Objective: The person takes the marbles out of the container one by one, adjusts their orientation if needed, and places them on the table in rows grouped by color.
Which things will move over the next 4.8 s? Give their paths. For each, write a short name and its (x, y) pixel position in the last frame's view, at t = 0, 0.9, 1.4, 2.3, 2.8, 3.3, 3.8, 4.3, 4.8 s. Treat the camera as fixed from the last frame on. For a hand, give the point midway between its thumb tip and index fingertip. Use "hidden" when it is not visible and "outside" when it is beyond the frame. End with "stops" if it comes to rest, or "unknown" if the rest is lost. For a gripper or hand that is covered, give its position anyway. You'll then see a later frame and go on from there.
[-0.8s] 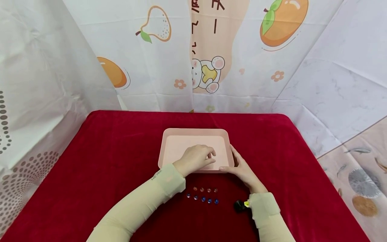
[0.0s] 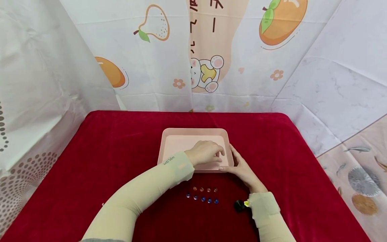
translucent red marble: hidden hidden hidden hidden (215, 164) (208, 166) (199, 173) (191, 181) (190, 186)
left hand: (221, 160) (228, 169) (228, 169) (220, 165) (215, 166) (207, 170) (198, 177) (189, 185) (187, 190)

